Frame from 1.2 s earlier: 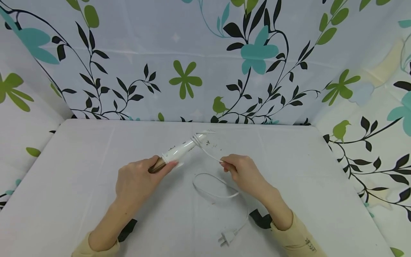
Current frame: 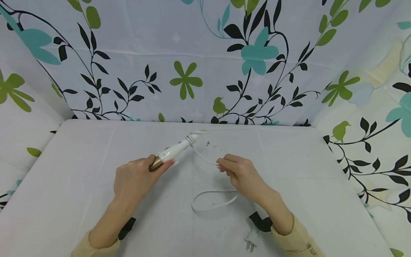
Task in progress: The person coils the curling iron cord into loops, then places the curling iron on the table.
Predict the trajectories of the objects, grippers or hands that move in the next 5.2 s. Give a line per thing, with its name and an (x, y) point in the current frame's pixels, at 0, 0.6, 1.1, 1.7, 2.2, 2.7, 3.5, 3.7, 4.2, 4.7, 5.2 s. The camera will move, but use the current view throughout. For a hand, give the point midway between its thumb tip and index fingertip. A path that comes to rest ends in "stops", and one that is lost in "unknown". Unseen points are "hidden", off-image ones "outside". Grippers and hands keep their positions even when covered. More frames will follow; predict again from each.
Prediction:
white and gold curling iron with cord: (171, 152) (176, 145) (180, 142) (184, 146) (186, 155) (184, 157) (179, 154) (181, 154) (178, 142) (188, 145) (183, 140)
left hand: (157, 170) (161, 161) (166, 154) (169, 154) (170, 162) (168, 164) (164, 164) (168, 165) (168, 159) (181, 160) (176, 155)
right hand: (216, 167) (214, 158) (212, 142) (212, 125) (209, 125) (211, 129) (215, 121) (211, 120) (212, 122) (209, 129) (203, 145)

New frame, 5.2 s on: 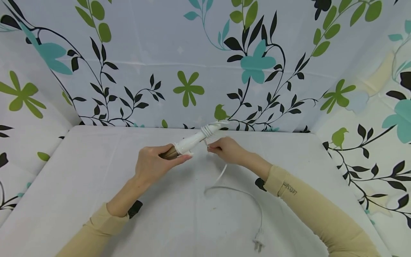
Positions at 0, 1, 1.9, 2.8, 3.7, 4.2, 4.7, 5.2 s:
white and gold curling iron with cord: (186, 144) (179, 140) (158, 138) (172, 152) (186, 173) (189, 176) (186, 174) (193, 175)
left hand: (178, 158) (168, 155) (150, 154) (159, 164) (171, 179) (177, 181) (174, 179) (181, 180)
right hand: (205, 150) (206, 157) (215, 158) (215, 131) (217, 124) (215, 130) (221, 127) (214, 146)

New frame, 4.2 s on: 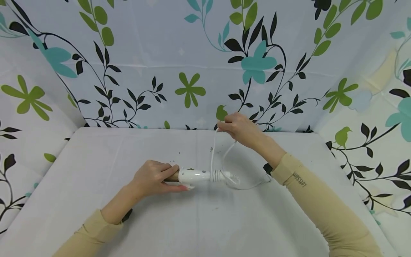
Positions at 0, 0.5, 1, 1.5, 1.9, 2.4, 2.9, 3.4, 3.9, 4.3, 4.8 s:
white and gold curling iron with cord: (191, 176) (188, 174) (194, 175) (188, 158) (192, 161) (186, 152) (177, 146) (168, 141) (165, 140) (168, 147) (174, 152)
left hand: (179, 181) (176, 179) (183, 180) (177, 169) (181, 171) (176, 166) (168, 161) (160, 156) (157, 155) (157, 161) (163, 166)
right hand: (217, 131) (222, 128) (216, 146) (218, 152) (216, 156) (211, 168) (213, 168) (215, 166) (226, 164) (223, 154) (215, 149)

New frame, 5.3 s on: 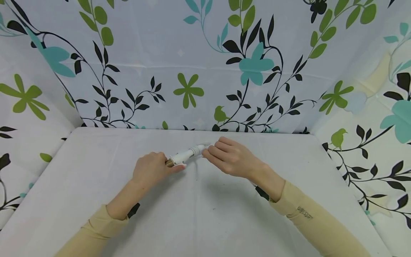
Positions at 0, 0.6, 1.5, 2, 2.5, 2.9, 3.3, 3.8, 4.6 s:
white and gold curling iron with cord: (180, 157) (178, 162) (182, 175) (187, 185) (192, 190) (197, 195) (196, 187) (188, 161) (175, 156)
left hand: (170, 170) (165, 175) (167, 186) (175, 190) (179, 194) (183, 198) (184, 193) (179, 174) (167, 171)
right hand: (202, 153) (212, 143) (217, 136) (216, 139) (211, 143) (211, 152) (215, 155) (213, 162) (222, 173)

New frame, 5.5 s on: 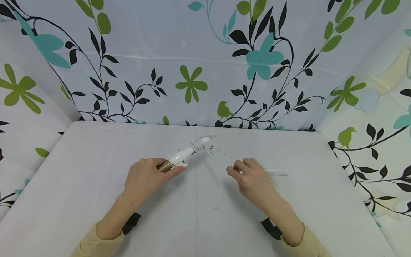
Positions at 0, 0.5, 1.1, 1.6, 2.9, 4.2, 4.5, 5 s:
white and gold curling iron with cord: (180, 156) (179, 155) (185, 163) (187, 167) (196, 182) (203, 189) (202, 185) (199, 175)
left hand: (171, 172) (172, 170) (172, 179) (174, 183) (179, 195) (186, 199) (188, 195) (186, 187)
right hand: (232, 171) (213, 190) (222, 179) (220, 167) (212, 147) (215, 164) (213, 168) (218, 170)

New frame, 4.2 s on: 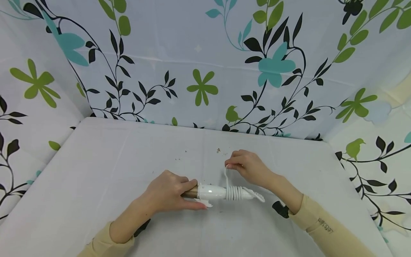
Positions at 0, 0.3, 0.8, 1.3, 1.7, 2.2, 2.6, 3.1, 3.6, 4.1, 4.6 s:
white and gold curling iron with cord: (210, 191) (209, 187) (207, 177) (201, 169) (200, 168) (195, 163) (186, 154) (179, 150) (188, 160) (194, 168) (199, 174)
left hand: (194, 200) (196, 196) (195, 188) (191, 183) (190, 182) (185, 178) (177, 170) (169, 166) (175, 175) (180, 183) (182, 188)
right hand: (222, 167) (220, 171) (225, 174) (220, 179) (218, 183) (224, 180) (230, 176) (233, 179) (235, 190) (233, 184) (238, 177)

